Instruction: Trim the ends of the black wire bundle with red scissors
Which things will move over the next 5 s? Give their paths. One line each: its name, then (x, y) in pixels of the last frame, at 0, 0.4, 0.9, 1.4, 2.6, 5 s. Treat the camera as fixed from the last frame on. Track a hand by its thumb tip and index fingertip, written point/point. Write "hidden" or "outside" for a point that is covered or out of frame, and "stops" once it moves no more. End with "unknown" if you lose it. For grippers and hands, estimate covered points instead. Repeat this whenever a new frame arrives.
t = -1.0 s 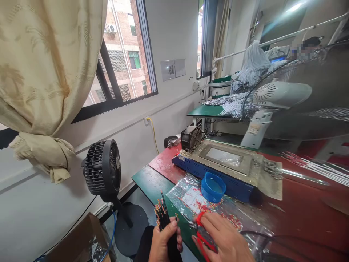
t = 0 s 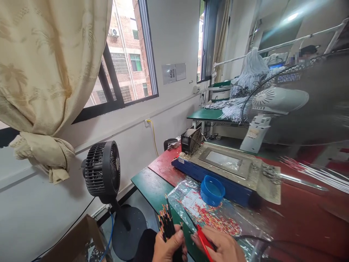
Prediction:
black wire bundle: (168, 226) (170, 227) (176, 230) (178, 232) (181, 238) hidden
red scissors: (201, 235) (204, 234) (205, 233) (208, 229) (208, 233) (226, 188)
left hand: (181, 228)/(179, 231) (183, 232)/(181, 232) (190, 238)/(186, 237) (191, 241)/(191, 241) (197, 253)/(196, 251) (162, 195)/(171, 196)
right hand: (192, 240)/(201, 252) (191, 233)/(193, 238) (191, 232)/(196, 241) (197, 225)/(199, 238) (198, 236)/(199, 243) (222, 183)/(227, 191)

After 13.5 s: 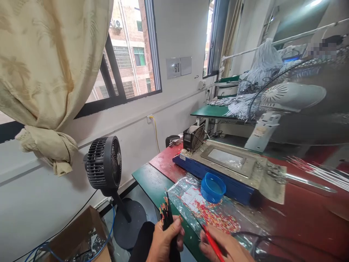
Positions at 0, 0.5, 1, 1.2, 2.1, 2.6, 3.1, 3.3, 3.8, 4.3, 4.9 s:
black wire bundle: (167, 217) (175, 220) (176, 218) (177, 218) (185, 230) (189, 238) (185, 233) (182, 229) stops
red scissors: (209, 237) (208, 239) (208, 241) (212, 235) (216, 232) (216, 240) (215, 236) (213, 238) (213, 235) (216, 233) (215, 231)
left hand: (179, 218)/(181, 222) (191, 223)/(189, 233) (194, 223)/(189, 228) (192, 225)/(192, 228) (203, 241)/(204, 251) (204, 251)/outside (199, 242)/(205, 252) (197, 238)/(202, 246) (199, 240)/(201, 244) stops

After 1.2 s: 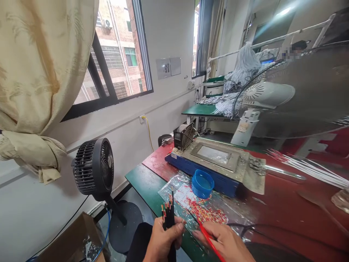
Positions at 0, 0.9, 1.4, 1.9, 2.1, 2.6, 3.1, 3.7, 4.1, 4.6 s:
black wire bundle: (169, 218) (177, 229) (180, 237) (177, 233) (174, 229) stops
left hand: (183, 223)/(184, 226) (193, 238)/(195, 248) (194, 249)/(201, 261) (190, 240)/(196, 249) (188, 236)/(193, 243) (189, 238)/(192, 241) (189, 237)/(191, 240) (189, 236)/(191, 240) (191, 238)/(192, 243) (189, 237)/(189, 241)
right hand: (193, 230)/(214, 243) (193, 224)/(196, 247) (196, 235)/outside (195, 230)/(199, 256) (193, 232)/(202, 257) (195, 229)/(201, 254) (196, 225)/(201, 249) (194, 226)/(199, 244) (192, 226)/(198, 246) (192, 227)/(198, 247)

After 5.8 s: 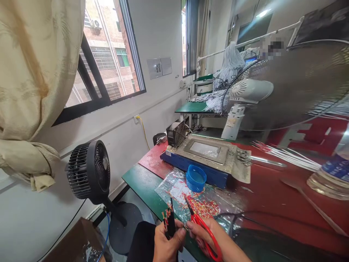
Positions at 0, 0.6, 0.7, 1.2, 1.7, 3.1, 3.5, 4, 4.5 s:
right hand: (186, 218)/(194, 236) (182, 224)/(193, 239) (180, 228)/(195, 242) (182, 225)/(194, 240) (183, 221)/(194, 239) (184, 219)/(196, 238) (183, 227)/(195, 239) (185, 222)/(197, 237) (183, 222)/(194, 237)

